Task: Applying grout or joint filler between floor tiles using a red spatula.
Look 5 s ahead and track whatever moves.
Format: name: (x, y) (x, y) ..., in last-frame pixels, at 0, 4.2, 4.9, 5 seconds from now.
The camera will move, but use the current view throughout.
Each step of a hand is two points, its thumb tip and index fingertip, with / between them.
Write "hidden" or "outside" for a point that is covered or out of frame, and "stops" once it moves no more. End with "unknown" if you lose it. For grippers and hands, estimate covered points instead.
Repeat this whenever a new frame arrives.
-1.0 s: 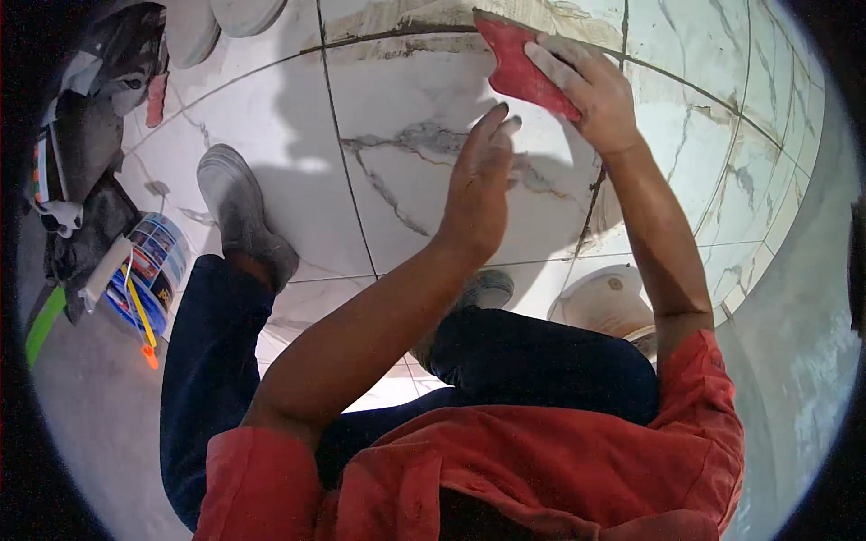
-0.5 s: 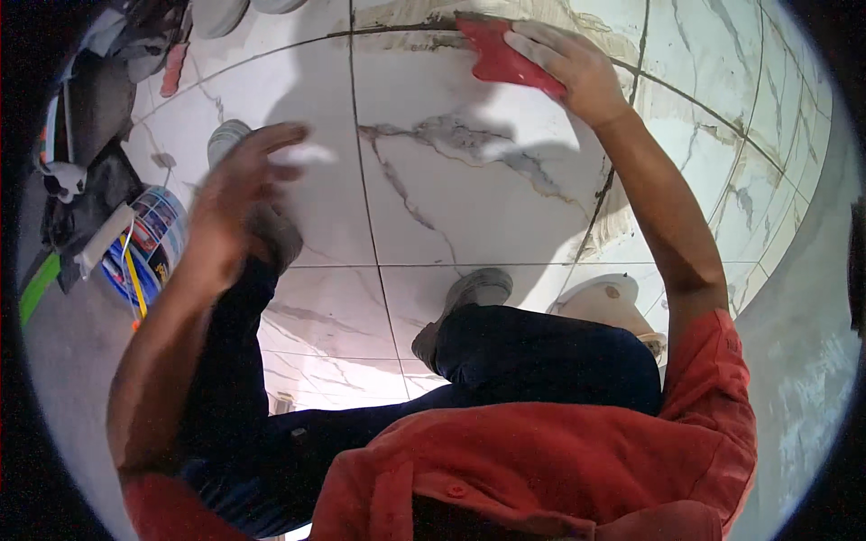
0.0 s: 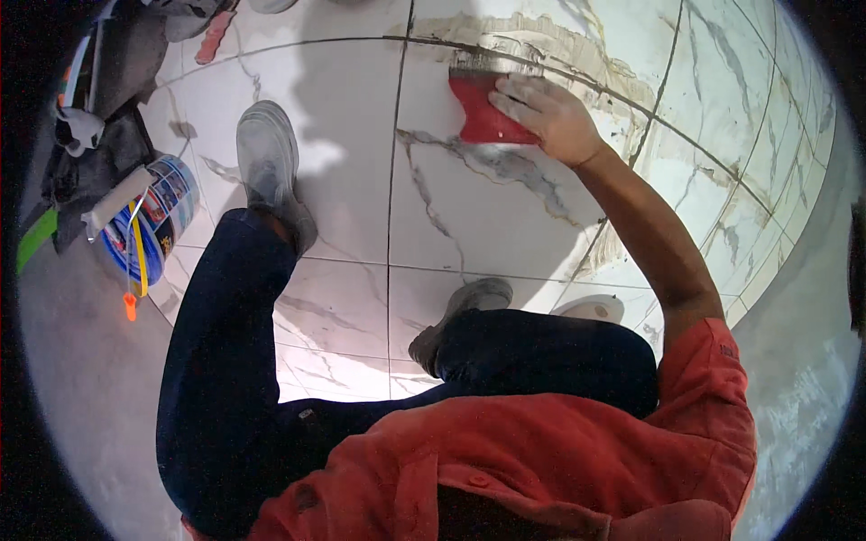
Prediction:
red plastic spatula: (487, 105) (567, 50) (602, 56) (513, 66)
left hand: (287, 165)/(278, 162) (234, 272)/(246, 242) (306, 89)/(314, 41) (315, 94)/(330, 28)
right hand: (523, 111)/(494, 92) (589, 65)/(593, 51) (587, 63)/(592, 64) (513, 92)/(526, 82)

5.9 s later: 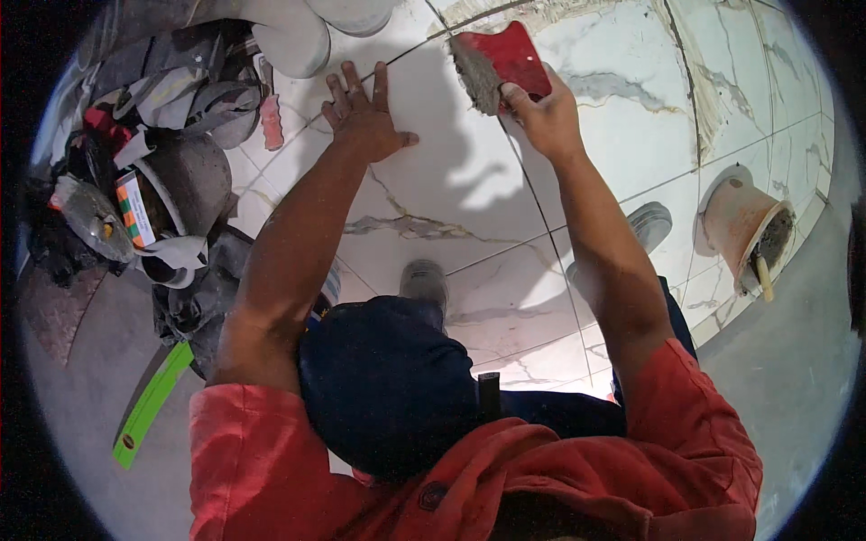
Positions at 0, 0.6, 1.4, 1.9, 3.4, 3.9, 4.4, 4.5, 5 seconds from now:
red plastic spatula: (498, 65) (463, 78) (457, 58) (433, 77) (465, 182) (509, 177) (489, 226) (500, 211) (531, 189)
right hand: (514, 87)/(519, 72) (484, 110)/(480, 79) (477, 94)/(476, 62) (453, 101)/(450, 71) (495, 196)/(493, 168) (511, 209)/(520, 181) (513, 240)/(513, 217) (522, 232)/(526, 207) (538, 220)/(533, 207)

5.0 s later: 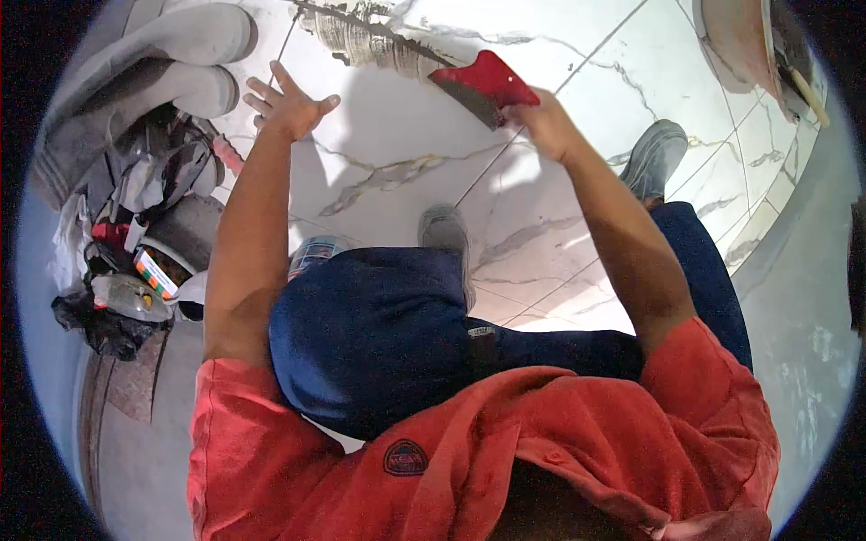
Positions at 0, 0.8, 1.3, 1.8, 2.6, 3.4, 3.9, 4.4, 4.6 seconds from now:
red plastic spatula: (483, 85) (483, 64) (512, 40) (495, 67) (511, 38) (511, 67) (496, 53) (392, 59) (360, 45)
right hand: (506, 112)/(499, 102) (496, 74)/(515, 46) (523, 54)/(549, 37) (509, 76)/(530, 51) (525, 50)/(538, 25) (520, 78)/(530, 53) (512, 59)/(530, 36) (407, 65)/(419, 39) (381, 43)/(391, 19)

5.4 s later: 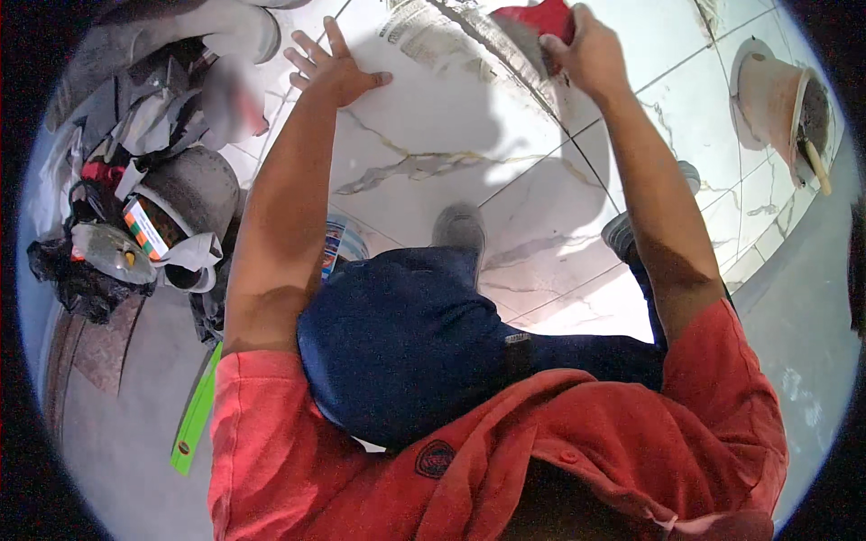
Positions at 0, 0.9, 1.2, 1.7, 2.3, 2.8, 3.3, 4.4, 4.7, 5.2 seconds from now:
red plastic spatula: (534, 30) (563, 88) (552, 80) (574, 86) (586, 95) (618, 62) (523, 103) (438, 25) outside outside
right hand: (543, 39)/(566, 22) (575, 97)/(588, 73) (566, 89)/(583, 72) (582, 103)/(595, 84) (595, 110)/(610, 89) (630, 79)/(646, 66) (548, 118)/(539, 94) (468, 44)/(458, 21) outside (427, 9)/(412, 1)

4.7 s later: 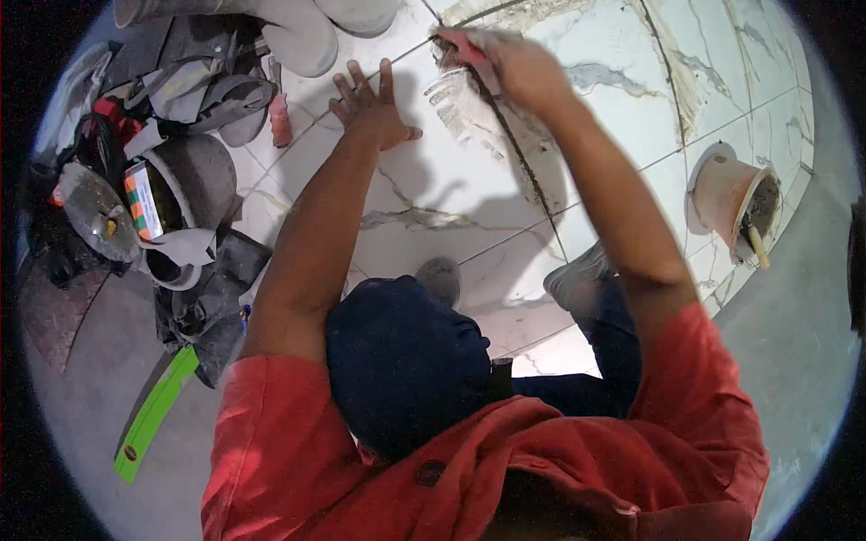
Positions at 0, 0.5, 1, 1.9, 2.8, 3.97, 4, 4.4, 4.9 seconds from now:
red plastic spatula: (464, 51) (465, 68) (529, 215) outside outside (469, 77) (459, 93) (510, 29) (571, 5)
right hand: (486, 65)/(476, 40) (469, 85)/(455, 72) (548, 218)/(525, 205) outside outside (476, 88)/(468, 59) (472, 107)/(463, 75) (522, 53)/(514, 29) outside

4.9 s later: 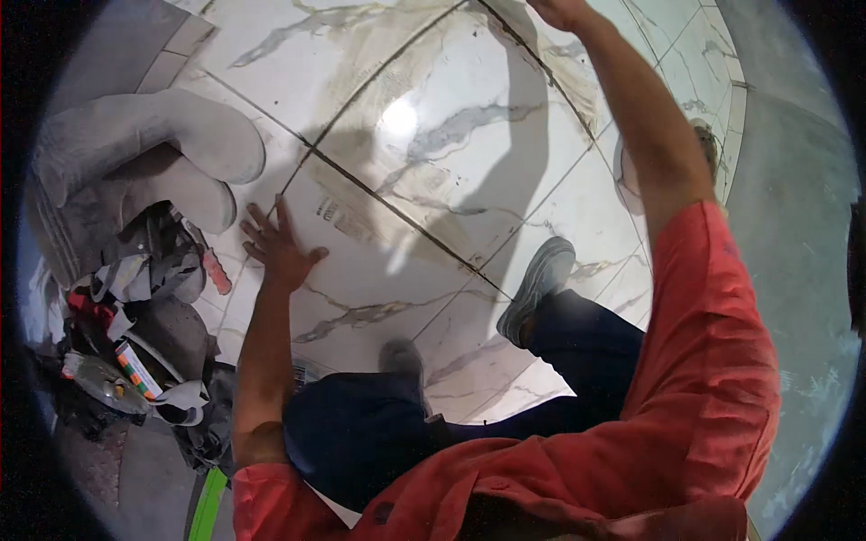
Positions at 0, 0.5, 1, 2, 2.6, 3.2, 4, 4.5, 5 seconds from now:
red plastic spatula: (428, 58) (475, 17) (577, 123) (550, 83) (575, 146) (578, 141) (484, 82) (605, 135) (720, 206)
left hand: (319, 255)/(274, 201) (317, 258)/(270, 201) (319, 257)/(276, 214) (377, 371)/(339, 382) (363, 359)/(322, 366) (354, 339)/(309, 338) (424, 475)/(392, 468) (402, 463)/(377, 457) (296, 396)/(275, 370)
right hand: outside (507, 16)/(491, 10) (583, 114)/(570, 109) (561, 92)/(547, 88) (595, 161)/(585, 146) (594, 154)/(586, 135) (518, 70)/(494, 66) (625, 151)/(612, 140) (721, 226)/(719, 209)

